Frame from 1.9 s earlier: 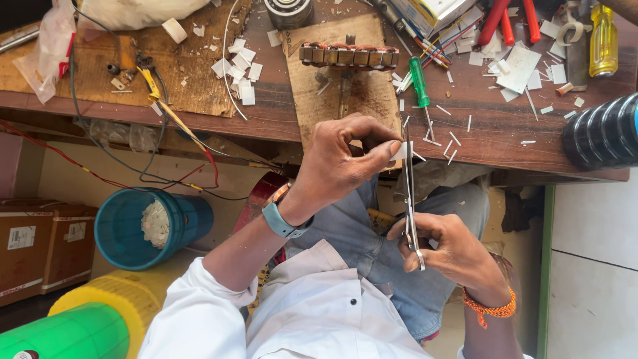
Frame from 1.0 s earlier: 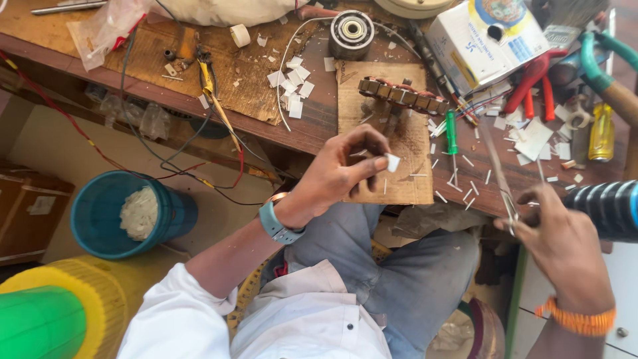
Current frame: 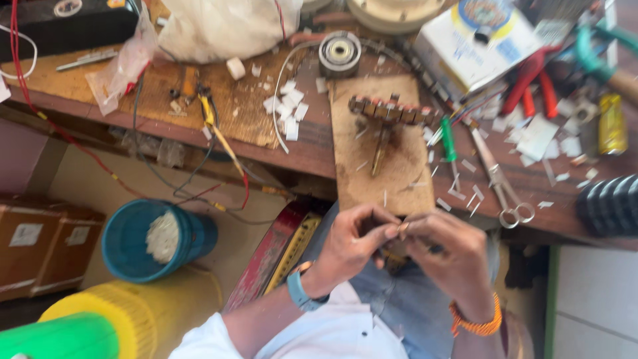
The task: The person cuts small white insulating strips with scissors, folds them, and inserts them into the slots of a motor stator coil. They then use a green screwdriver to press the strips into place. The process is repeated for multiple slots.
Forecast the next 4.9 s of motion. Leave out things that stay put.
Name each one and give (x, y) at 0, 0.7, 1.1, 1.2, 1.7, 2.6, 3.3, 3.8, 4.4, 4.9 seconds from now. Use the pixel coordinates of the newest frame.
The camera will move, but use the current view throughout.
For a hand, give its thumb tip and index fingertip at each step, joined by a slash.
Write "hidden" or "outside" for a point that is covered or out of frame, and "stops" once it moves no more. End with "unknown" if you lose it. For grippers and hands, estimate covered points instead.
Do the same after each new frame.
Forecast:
small white insulating strip: (402, 228) (405, 219) (406, 215) (395, 216) (390, 228) (377, 246) (390, 223) (407, 227) (407, 245) (455, 211)
left hand: (395, 227)/(399, 227) (399, 223)/(399, 213) (394, 219)/(406, 208) (389, 216)/(394, 208) (385, 232)/(385, 226) (371, 258)/(376, 240) (373, 243)/(383, 233) (397, 233)/(414, 205) (404, 248)/(407, 235) (397, 127)/(418, 58)
right hand: (408, 238)/(410, 228) (411, 222)/(414, 209) (412, 215)/(419, 210) (400, 216)/(409, 213) (395, 227)/(401, 223) (381, 239)/(383, 237) (393, 232)/(386, 226) (415, 225)/(414, 222) (410, 241)/(402, 240) (458, 222)/(462, 213)

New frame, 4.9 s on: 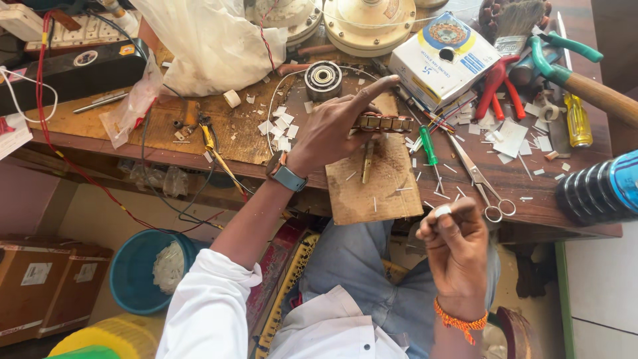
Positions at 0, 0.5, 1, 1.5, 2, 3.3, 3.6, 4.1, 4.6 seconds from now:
small white insulating strip: (443, 210) (383, 157) (388, 155) (384, 149) (395, 153) (394, 128) (397, 132) (399, 145) (394, 137)
copper-wound motor stator with shaft: (374, 123) (369, 132) (369, 127) (370, 122) (369, 127) (375, 131) (372, 138) (377, 142) (378, 135)
left hand: (381, 138)/(390, 75) (382, 148)/(392, 84) (379, 139)/(383, 107) (376, 137)/(381, 97) (388, 136)/(395, 112) (395, 138)/(399, 114) (386, 131)/(396, 115) (389, 153)/(392, 131) (393, 144)/(389, 125)
right hand: (446, 220)/(450, 212) (391, 155)/(390, 153) (389, 153)/(394, 154) (386, 148)/(390, 145) (399, 150)/(407, 150) (407, 130)/(406, 124) (404, 134)/(408, 127) (408, 147)/(411, 138) (407, 147)/(400, 135)

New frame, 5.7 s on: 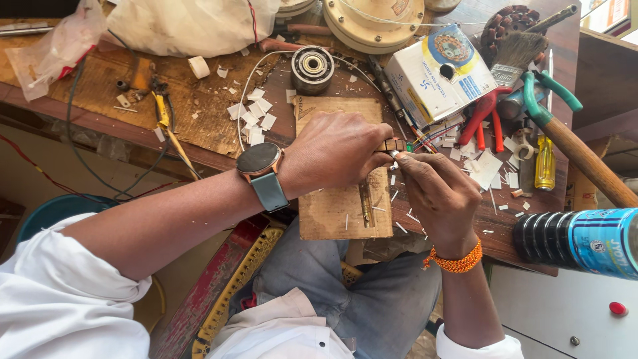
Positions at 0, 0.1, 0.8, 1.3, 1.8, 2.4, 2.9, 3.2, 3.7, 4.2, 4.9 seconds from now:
small white insulating strip: (395, 154) (393, 152) (366, 167) (356, 188) (358, 195) hidden hidden hidden hidden hidden hidden
copper-wound motor stator with shaft: (374, 148) (374, 146) (357, 160) (346, 175) (349, 181) (352, 184) (352, 179) (355, 179) (349, 152) (359, 159) (357, 156)
green-handled screwdriver: (410, 149) (410, 149) (410, 149) (410, 149) (410, 149) (410, 149) (410, 149) (410, 149) (463, 200) (441, 204) (430, 204)
left hand: (388, 161)/(385, 138) (389, 161)/(384, 137) (358, 178)/(373, 146) (352, 191)/(343, 163) (359, 197)/(345, 169) (359, 205)/(347, 179) (352, 208)/(347, 176) (350, 201)/(360, 171) (340, 167)/(351, 135) (360, 184)/(368, 150) (365, 173)/(377, 147)
right hand: (403, 165)/(402, 154) (404, 165)/(398, 151) (363, 172)/(395, 142) (356, 191)/(372, 160) (361, 191)/(369, 164) (359, 199)/(366, 176) (360, 202)/(371, 173) (418, 163)/(427, 143) (428, 188)/(445, 175) (412, 191)/(430, 185) (404, 186)/(405, 174)

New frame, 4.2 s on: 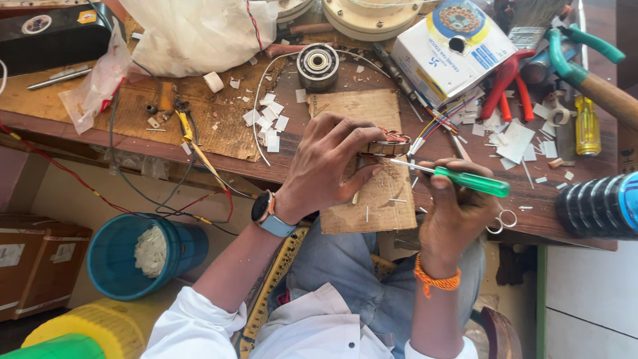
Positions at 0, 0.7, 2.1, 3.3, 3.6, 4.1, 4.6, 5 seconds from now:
copper-wound motor stator with shaft: (374, 146) (372, 143) (376, 148) (378, 142) (380, 138) (371, 133) (367, 133) (367, 136)
green-handled screwdriver: (457, 177) (444, 177) (452, 186) (467, 134) (464, 159) (452, 167) (445, 165) (414, 184)
left hand: (378, 171)/(381, 135) (383, 160)/(390, 131) (399, 162)/(403, 133) (368, 167)/(368, 101) (379, 144)/(399, 113) (368, 150)/(396, 107) (368, 153)/(392, 116) (362, 148)/(396, 117)
right hand: (434, 172)/(453, 164) (422, 167)/(424, 155) (424, 173)/(439, 162) (462, 132)/(461, 118) (463, 161)/(461, 144) (431, 163)/(443, 145) (419, 159)/(428, 143) (391, 170)/(403, 157)

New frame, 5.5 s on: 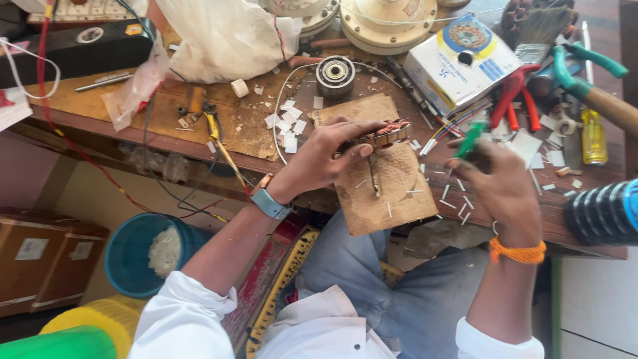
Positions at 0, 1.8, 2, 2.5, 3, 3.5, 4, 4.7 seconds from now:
green-handled screwdriver: (467, 146) (426, 132) stops
left hand: (371, 152)/(383, 120) outside (284, 288)/(288, 258) (153, 185)/(135, 152) unknown
right hand: (454, 160)/(459, 141) (562, 349)/(561, 322) (546, 324)/(544, 299) (503, 306)/(501, 281) (521, 298)/(516, 270) (482, 266)/(475, 248) (441, 246)/(432, 228) (378, 243)/(376, 225)

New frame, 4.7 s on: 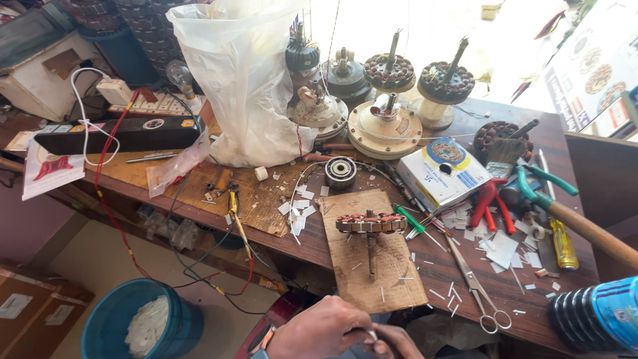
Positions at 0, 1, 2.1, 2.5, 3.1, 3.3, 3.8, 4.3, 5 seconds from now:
steel scissors: (473, 282) (473, 282) (473, 301) (500, 329) (454, 344) (453, 347) (451, 340) (530, 337) (505, 352)
small white insulating strip: (373, 335) hidden (377, 337) (401, 312) (436, 297) (438, 300) (438, 298) hidden hidden
left hand: (365, 342)/(364, 334) outside/(384, 353) (379, 331)/(381, 331) (394, 304)/(399, 297) (435, 288)/(434, 290) (437, 291)/(436, 293) (438, 287)/(437, 291) (424, 291)/(438, 282) (431, 354)/(438, 341)
right hand: (373, 335)/(372, 315) (382, 352)/(395, 353) (480, 345)/(501, 312) (453, 354)/(456, 323) outside/(402, 358) outside outside outside/(460, 335) outside/(441, 343)

